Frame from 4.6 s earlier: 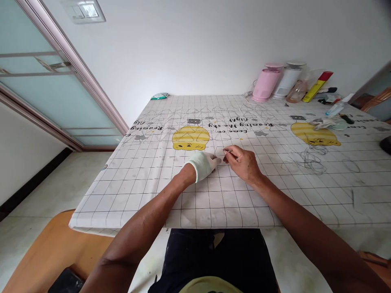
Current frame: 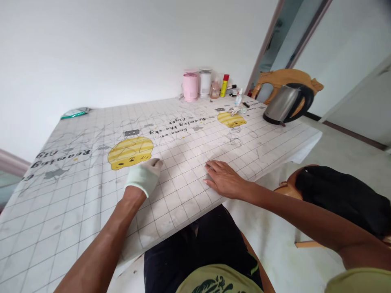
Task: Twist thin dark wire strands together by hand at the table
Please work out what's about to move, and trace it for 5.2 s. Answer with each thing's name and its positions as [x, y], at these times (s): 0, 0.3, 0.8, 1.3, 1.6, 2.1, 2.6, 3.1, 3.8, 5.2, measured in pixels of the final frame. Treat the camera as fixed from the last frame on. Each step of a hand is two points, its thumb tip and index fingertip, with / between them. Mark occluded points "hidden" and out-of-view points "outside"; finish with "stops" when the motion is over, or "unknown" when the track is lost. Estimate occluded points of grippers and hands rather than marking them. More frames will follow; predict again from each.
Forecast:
thin dark twisted wire strands: hidden hidden [181, 163] [171, 160] [170, 157] [171, 159] [170, 156] [168, 156] [159, 158] [156, 153]
left hand: [161, 163]/[161, 172] [178, 169]/[180, 172] [174, 166]/[178, 166] [166, 158]/[173, 163] [164, 156]/[167, 154] [165, 161]/[169, 158] [160, 159]/[165, 156] [160, 160]/[165, 158] [152, 158]/[157, 164] [149, 153]/[152, 156]
right hand: [205, 182]/[204, 170] [190, 200]/[187, 181] [191, 165]/[181, 156] [175, 160]/[170, 163] [176, 159]/[174, 163] [174, 151]/[174, 157] [181, 136]/[177, 149] [175, 156]/[175, 162] [170, 162]/[168, 167] [159, 149]/[162, 144]

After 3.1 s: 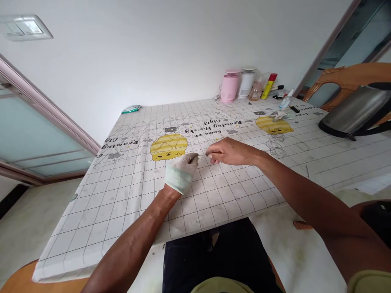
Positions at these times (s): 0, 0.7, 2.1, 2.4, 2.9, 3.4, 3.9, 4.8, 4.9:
thin dark twisted wire strands: [203, 156] [194, 156] [193, 152] [193, 153] [194, 158] [194, 161] [195, 158] [198, 153] [199, 154]
left hand: [195, 158]/[199, 157] [188, 155]/[191, 161] [187, 151]/[189, 154] [185, 150]/[188, 152] [191, 157]/[192, 159] [191, 163]/[190, 163] [189, 158]/[189, 161] [191, 152]/[194, 155] [194, 153]/[195, 155]
right hand: [210, 157]/[210, 163] [205, 162]/[202, 167] [197, 148]/[199, 143] [199, 152]/[199, 143] [197, 160]/[200, 163] [198, 162]/[202, 164] [203, 160]/[203, 159] [208, 158]/[205, 162] [207, 158]/[205, 162]

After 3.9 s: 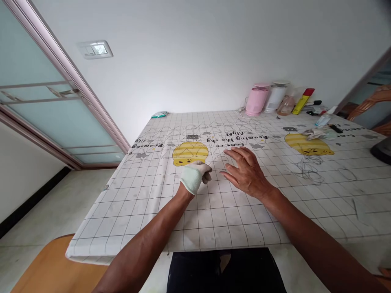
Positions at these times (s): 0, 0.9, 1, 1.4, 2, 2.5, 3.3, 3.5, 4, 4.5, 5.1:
thin dark twisted wire strands: [217, 169] [221, 165] [222, 166] [225, 167] [224, 163] [226, 163] [222, 161] [222, 161] [218, 158] [218, 161] [225, 162]
left hand: [210, 169]/[211, 171] [214, 162]/[215, 165] [216, 164]/[217, 166] [222, 165]/[222, 170] [217, 162]/[219, 165] [218, 161]/[212, 150] [214, 165]/[218, 157] [215, 166]/[220, 160] [212, 166]/[216, 160] [211, 172]/[216, 166] [218, 166]/[222, 165]
right hand: [225, 173]/[225, 172] [230, 171]/[227, 175] [230, 171]/[227, 176] [230, 170]/[229, 173] [230, 159]/[226, 162] [233, 159]/[234, 167] [226, 162]/[227, 167] [227, 161]/[227, 168] [221, 158]/[222, 164] [224, 161]/[223, 167] [228, 157]/[229, 162]

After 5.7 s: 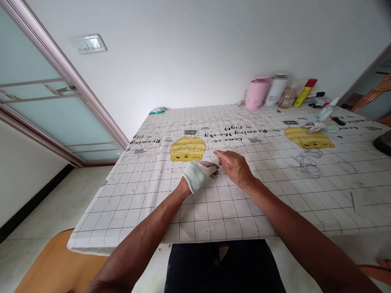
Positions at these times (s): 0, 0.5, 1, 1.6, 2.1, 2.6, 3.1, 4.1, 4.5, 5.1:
left hand: [216, 168]/[220, 171] [215, 166]/[218, 169] [212, 164]/[213, 168] [214, 170]/[215, 159] [212, 166]/[210, 172] [213, 168]/[211, 176] [211, 167]/[210, 174] [207, 155]/[211, 159] [214, 165]/[215, 169] [218, 174]/[224, 174]
right hand: [220, 157]/[213, 156] [220, 159]/[216, 154] [222, 160]/[219, 160] [222, 155]/[223, 157] [220, 156]/[219, 158] [221, 155]/[221, 158] [224, 158]/[220, 159] [225, 160]/[219, 157] [221, 159]/[217, 157] [221, 161]/[220, 159]

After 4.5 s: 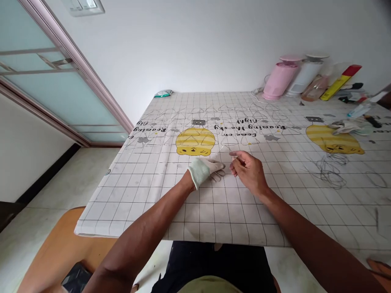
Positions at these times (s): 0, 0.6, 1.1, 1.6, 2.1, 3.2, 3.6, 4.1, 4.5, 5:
thin dark twisted wire strands: [229, 164] [231, 169] [228, 165] [228, 158] [230, 158] [274, 141] [277, 136] hidden hidden hidden
left hand: [225, 164]/[225, 169] [228, 174]/[234, 175] [226, 165]/[229, 169] [222, 156]/[225, 168] [222, 156]/[225, 164] [215, 156]/[217, 155] [215, 157]/[217, 156] stops
right hand: [234, 159]/[228, 156] [232, 161]/[230, 157] [237, 160]/[232, 157] [237, 163]/[229, 157] [238, 160]/[230, 157] [274, 144]/[274, 140] [273, 139]/[276, 138] [312, 139]/[313, 143] outside [384, 177]/[382, 176]

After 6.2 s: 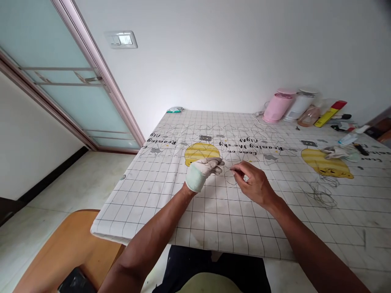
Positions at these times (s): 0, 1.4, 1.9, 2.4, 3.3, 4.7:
thin dark wire loop: [228, 172] [231, 158] [231, 170] [230, 170] [227, 165] [225, 165]
left hand: [217, 160]/[222, 161] [211, 159]/[218, 157] [226, 167]/[230, 168] [222, 164]/[225, 168] [222, 164]/[223, 167] [211, 162]/[215, 163]
right hand: [235, 172]/[231, 173] [244, 158]/[244, 161] [235, 165]/[235, 165] [234, 166]/[234, 167] [233, 165]/[232, 166] [240, 166]/[238, 165]

